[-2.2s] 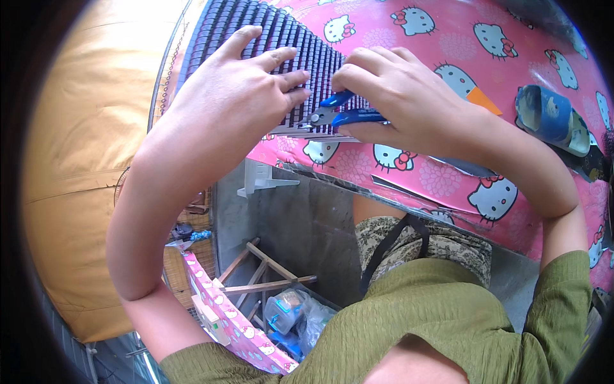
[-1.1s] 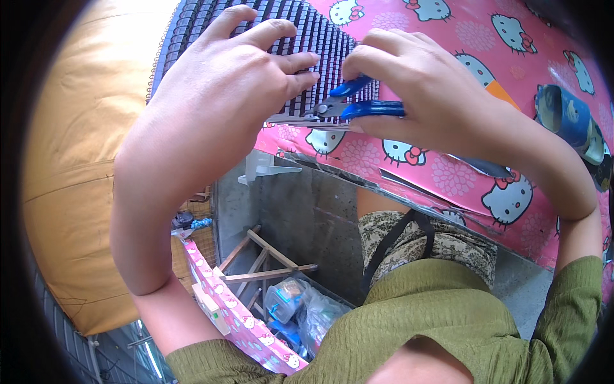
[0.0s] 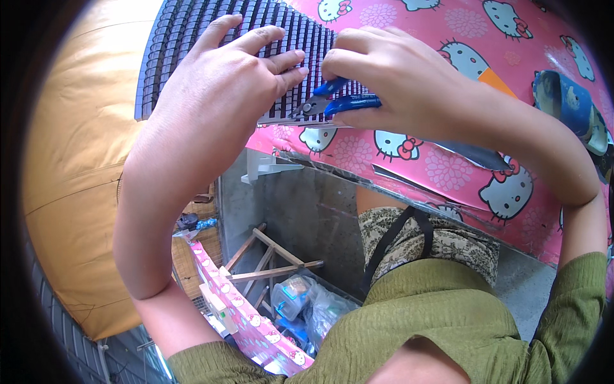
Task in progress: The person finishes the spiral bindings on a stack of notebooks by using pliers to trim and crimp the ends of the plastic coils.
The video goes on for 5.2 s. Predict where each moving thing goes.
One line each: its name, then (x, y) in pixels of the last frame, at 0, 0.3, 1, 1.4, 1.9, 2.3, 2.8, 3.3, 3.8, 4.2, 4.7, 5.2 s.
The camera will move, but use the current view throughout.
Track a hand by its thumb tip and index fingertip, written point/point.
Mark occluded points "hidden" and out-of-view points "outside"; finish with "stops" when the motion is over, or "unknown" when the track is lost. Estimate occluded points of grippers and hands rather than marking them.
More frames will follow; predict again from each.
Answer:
blue-handled pliers: (332, 100) (333, 103) (350, 110) (338, 104) (350, 107) (360, 109) (365, 120) (356, 107) (372, 108) (378, 107) (383, 117) (379, 109)
left hand: (242, 92)/(296, 71) (251, 93)/(310, 71) (269, 93)/(321, 77) (265, 91)/(312, 80) (268, 97)/(318, 80) (283, 94)/(327, 80) (287, 97)/(328, 81) (287, 98)/(336, 78) (292, 97)/(337, 79) (296, 97)/(344, 86) (303, 97)/(353, 86) (319, 116)/(346, 87)
right hand: (342, 113)/(340, 74) (339, 121)/(357, 95) (352, 125)/(345, 81) (337, 114)/(365, 100) (354, 121)/(353, 82) (361, 123)/(366, 90) (349, 111)/(384, 105) (359, 120)/(383, 103) (374, 121)/(376, 87) (376, 123)/(380, 91) (363, 117)/(387, 106) (377, 122)/(385, 97)

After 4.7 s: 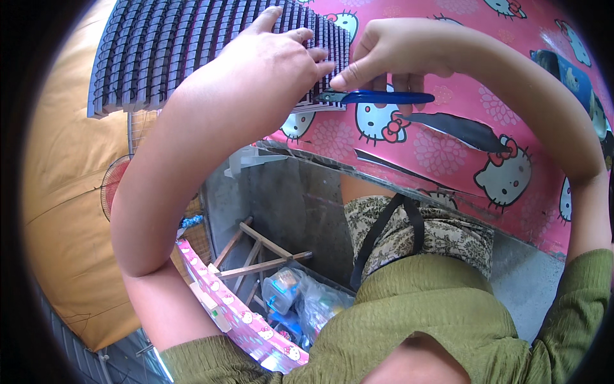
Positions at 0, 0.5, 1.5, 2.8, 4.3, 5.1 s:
blue-handled pliers: (366, 97) (361, 88) (371, 86) (384, 99) (390, 92) (463, 87)
stack of purple spiral notebooks: (211, 46) (211, 46) (211, 46) (211, 46) (211, 46) (251, 48)
left hand: (274, 78)/(332, 64) (294, 99)/(323, 65) (298, 84)/(342, 67) (317, 101)/(335, 82) (187, 177)/(159, 174) (324, 118)/(302, 99)
right hand: (343, 97)/(371, 85) (359, 102)/(368, 75) (370, 96)/(374, 69) (365, 93)/(390, 91) (362, 99)/(390, 85) unknown

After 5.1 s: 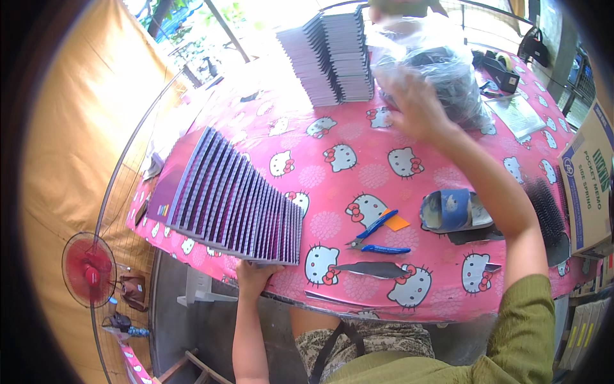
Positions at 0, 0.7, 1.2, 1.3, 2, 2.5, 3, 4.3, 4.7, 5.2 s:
stack of purple spiral notebooks: (235, 206) (227, 213) (230, 218) (234, 212) (334, 114) (397, 77) (405, 77) (395, 58) (393, 55) (387, 54)
clear plastic bag of black coils: (436, 79) (426, 82) (459, 88) (476, 91) (482, 95) stops
left hand: (280, 268)/(265, 252) (288, 279)/(245, 274) (284, 279)/(262, 257) (288, 274)/(265, 252) (350, 186)/(332, 164) (400, 145)/(384, 123) (403, 147)/(391, 120) (392, 116)/(374, 100) (321, 116)/(285, 102) (333, 110)/(322, 99)
right hand: (388, 115)/(397, 79) (477, 62)/(476, 62) (520, 79)/(521, 76) (533, 86)/(534, 83) (521, 134)/(528, 119) (398, 146)/(411, 119) (415, 145)/(413, 122) (409, 116)/(416, 99) (404, 109)/(407, 93) (398, 110)/(412, 92)

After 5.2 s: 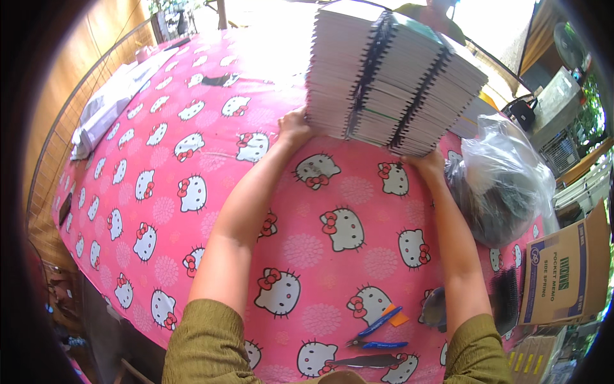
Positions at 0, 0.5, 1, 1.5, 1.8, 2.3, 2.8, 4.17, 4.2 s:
stack of purple spiral notebooks: (439, 108) (434, 95) (432, 83) (429, 78) (414, 90) stops
stack of spiral notebooks: (338, 72) (343, 60) (346, 54) (343, 50) (347, 43) stops
stack of spiral notebooks: (391, 86) (390, 78) (389, 68) (388, 63) (383, 57) stops
left hand: (324, 133)/(312, 112) (336, 117)/(324, 98) (335, 102)/(326, 86) (333, 97)/(312, 74) (329, 143)/(313, 113) (327, 291)/(340, 250) (314, 278)/(327, 247) (267, 256)/(243, 237) (270, 263)/(247, 245)
right hand: (401, 158)/(421, 140) (402, 146)/(420, 136) (401, 131)/(419, 123) (398, 123)/(420, 114) (396, 125)/(422, 120) (395, 181)/(411, 168) (402, 343)/(424, 328) (425, 367)/(425, 360) (429, 368)/(429, 361)

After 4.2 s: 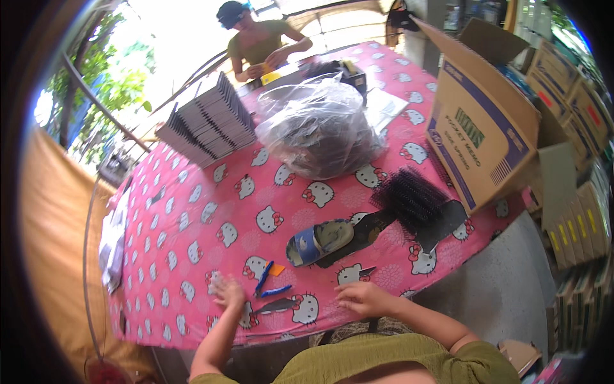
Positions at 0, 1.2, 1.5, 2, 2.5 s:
clear plastic bag of black coils: (320, 129) (321, 125) (327, 132) (319, 118) (284, 138)
left hand: (230, 274)/(216, 271) (299, 121)/(260, 138) (269, 145)/(263, 144) (237, 97)/(250, 86) (217, 137)/(226, 140)
right hand: (345, 304)/(342, 298) (324, 186)/(333, 179) (326, 102)/(352, 77) (334, 55)/(328, 55) (335, 72)/(327, 69)

